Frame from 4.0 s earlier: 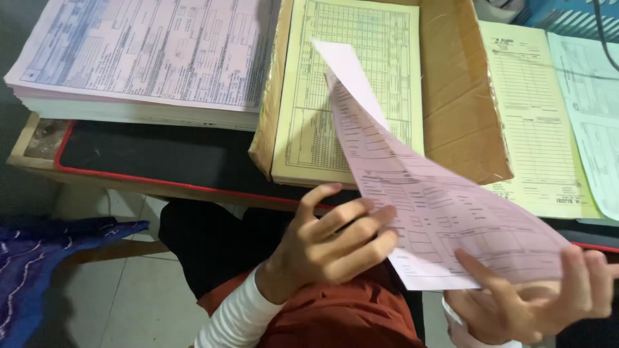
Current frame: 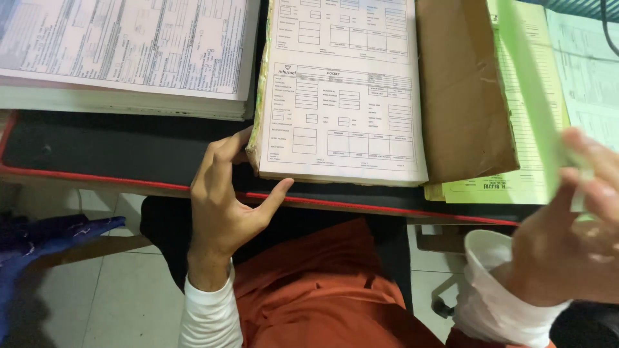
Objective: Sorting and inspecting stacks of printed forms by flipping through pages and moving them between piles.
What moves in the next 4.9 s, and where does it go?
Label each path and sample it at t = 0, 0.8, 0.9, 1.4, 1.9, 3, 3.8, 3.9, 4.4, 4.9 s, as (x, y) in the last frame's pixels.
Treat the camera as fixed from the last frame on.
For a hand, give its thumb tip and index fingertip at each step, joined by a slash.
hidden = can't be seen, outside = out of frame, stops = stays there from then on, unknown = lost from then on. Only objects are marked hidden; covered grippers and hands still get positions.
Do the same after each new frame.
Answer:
green printed form: (537, 102) (344, 84) (341, 85) (340, 64) (345, 68) (345, 68) (345, 68) (345, 68) hidden hidden
yellow receipt sheet with tables: (522, 140) (522, 140) (522, 140) (522, 140) (522, 140) (535, 114) (548, 102) (480, 99) (358, 85) (367, 79)
left hand: (289, 176)/(246, 133) (275, 203)/(237, 127) (285, 219)/(232, 126) (290, 179)/(240, 131) (285, 173)/(244, 135) (288, 184)/(247, 156) (288, 181)/(247, 139) (287, 180)/(245, 138) (290, 185)/(250, 135) (315, 211)/(254, 138)
right hand: (539, 177)/(557, 192) (278, 223)/(274, 202) (308, 221)/(311, 194) (357, 179)/(353, 160) (445, 187)/(471, 194) (516, 227)/(492, 192) (610, 159)/(605, 152) (516, 141)/(527, 141) (344, 173)/(326, 161) (383, 204)/(438, 147)

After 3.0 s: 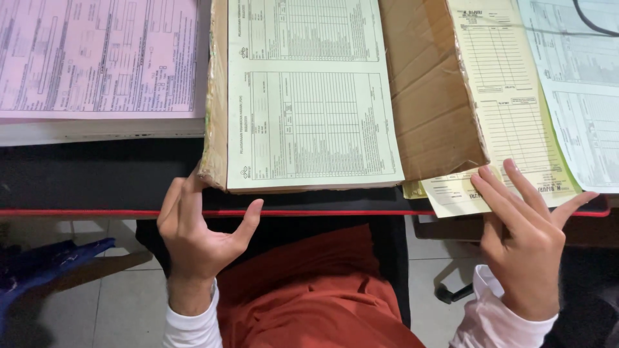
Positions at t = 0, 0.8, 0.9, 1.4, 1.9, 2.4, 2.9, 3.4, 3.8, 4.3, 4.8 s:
yellow receipt sheet with tables: (503, 102) (507, 92) (438, 95) (312, 91) (321, 84) (316, 70) (312, 76) stops
pink form with blue header: (97, 53) (97, 53) (97, 53) (97, 53) (97, 53) (97, 53) (97, 53) (97, 53) (85, 66) (84, 51) (19, 33)
left hand: (258, 197)/(211, 173) (258, 193)/(207, 156) (256, 193)/(204, 155) (257, 199)/(208, 152) (284, 224)/(211, 156) (267, 194)/(214, 163) (270, 197)/(218, 158) (163, 134)/(166, 80) (150, 142)/(167, 140) (169, 136)/(195, 99) (23, 99)/(34, 87)
right hand: (498, 217)/(470, 183) (573, 148)/(567, 141) (478, 136)/(486, 137) (307, 183)/(287, 173) (353, 211)/(400, 148) (371, 185)/(515, 127) (356, 183)/(466, 138) (405, 174)/(492, 139) (426, 165)/(502, 135) (422, 159)/(493, 130) (412, 162)/(480, 135)

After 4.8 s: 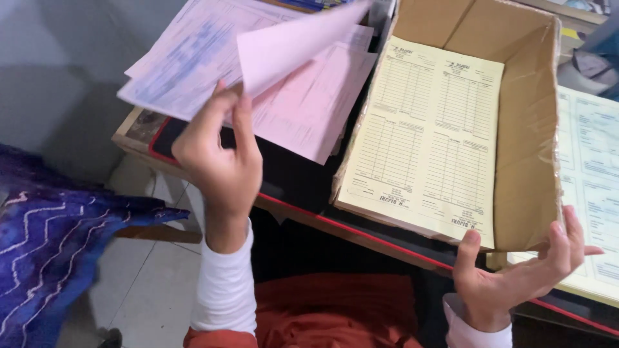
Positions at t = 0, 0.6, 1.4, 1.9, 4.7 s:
pink form with blue header: (242, 58) (411, 140) (410, 144) (409, 134) (409, 134)
green printed form: outside outside outside outside (587, 208)
left hand: (242, 97)/(245, 91) (416, 263)/(413, 270) (296, 194)/(336, 198) (346, 234)/(293, 177) (335, 210)/(312, 162)
right hand: (479, 230)/(555, 226) (469, 258)/(536, 253) (440, 259)/(463, 242) (433, 249)/(553, 238) outside/(600, 287)

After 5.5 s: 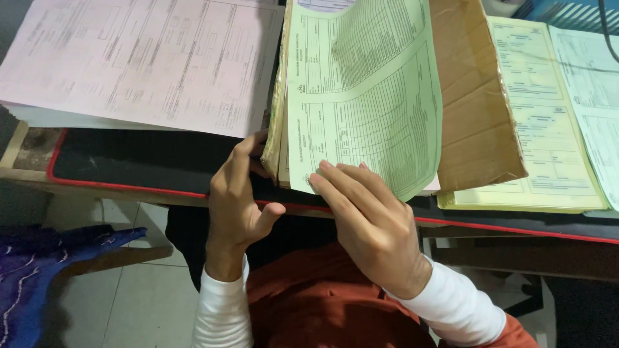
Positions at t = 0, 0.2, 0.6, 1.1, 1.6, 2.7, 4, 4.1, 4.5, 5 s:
green printed form: (366, 97) (363, 98) (358, 102) (356, 88) (361, 88) (361, 88) hidden hidden hidden hidden
yellow four-panel form: (542, 111) (542, 111) (542, 111) (542, 111) (542, 111) (494, 110) (356, 86) stops
pink form with faint print: (143, 60) (143, 60) (143, 60) (143, 60) (143, 60) (143, 60) (143, 60) (143, 60) (144, 69) (280, 85)
left hand: (283, 211)/(264, 135) (302, 214)/(263, 135) (323, 215)/(263, 136) (314, 187)/(266, 136) (314, 192)/(263, 141) (313, 189)/(264, 136) (278, 192)/(253, 153) (228, 174)/(226, 154) (184, 128)/(204, 119) (340, 158)/(337, 163)
right hand: (343, 192)/(315, 178) (331, 199)/(323, 172) (419, 197)/(421, 192) (401, 190)/(495, 133) (487, 224)/(524, 174) (562, 205)/(550, 178) (376, 187)/(375, 172) (383, 187)/(382, 179) (400, 190)/(394, 192) (413, 186)/(433, 178)

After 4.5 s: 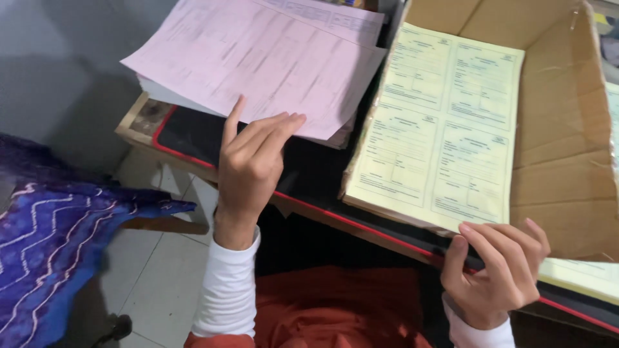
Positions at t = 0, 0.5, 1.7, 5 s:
pink form with faint print: (256, 66) (376, 104) (458, 155) (451, 136)
left hand: (281, 123)/(300, 119) (422, 184)/(421, 188) (394, 253)/(325, 172) (385, 216)/(356, 145)
right hand: (467, 231)/(460, 231) (484, 231)/(511, 228) (451, 265)/(615, 289) unknown

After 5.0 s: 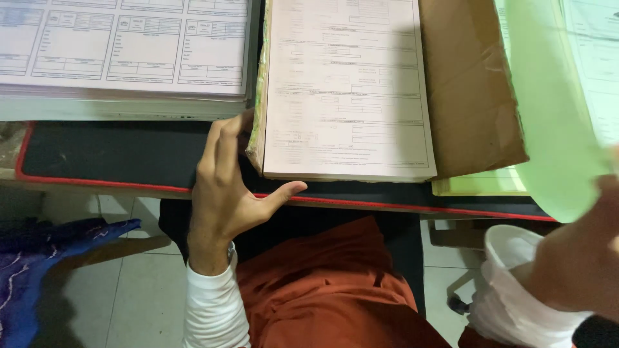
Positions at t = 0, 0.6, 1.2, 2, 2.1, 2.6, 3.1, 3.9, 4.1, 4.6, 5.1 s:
green printed form: hidden (361, 83) (340, 69) (340, 69) (340, 69) (340, 69) (340, 69) hidden hidden hidden hidden
yellow four-panel form: (488, 182) (488, 182) (488, 182) (543, 98) (543, 97) (550, 115) (516, 89) (344, 74) (338, 63) stops
left hand: (306, 182)/(250, 115) (261, 211)/(241, 110) (299, 183)/(238, 108) (291, 178)/(243, 112) (292, 179)/(243, 112) (292, 180)/(245, 116) (294, 179)/(246, 115) (307, 197)/(240, 112) (297, 175)/(239, 114) (215, 155)/(213, 106) (186, 104)/(196, 89)

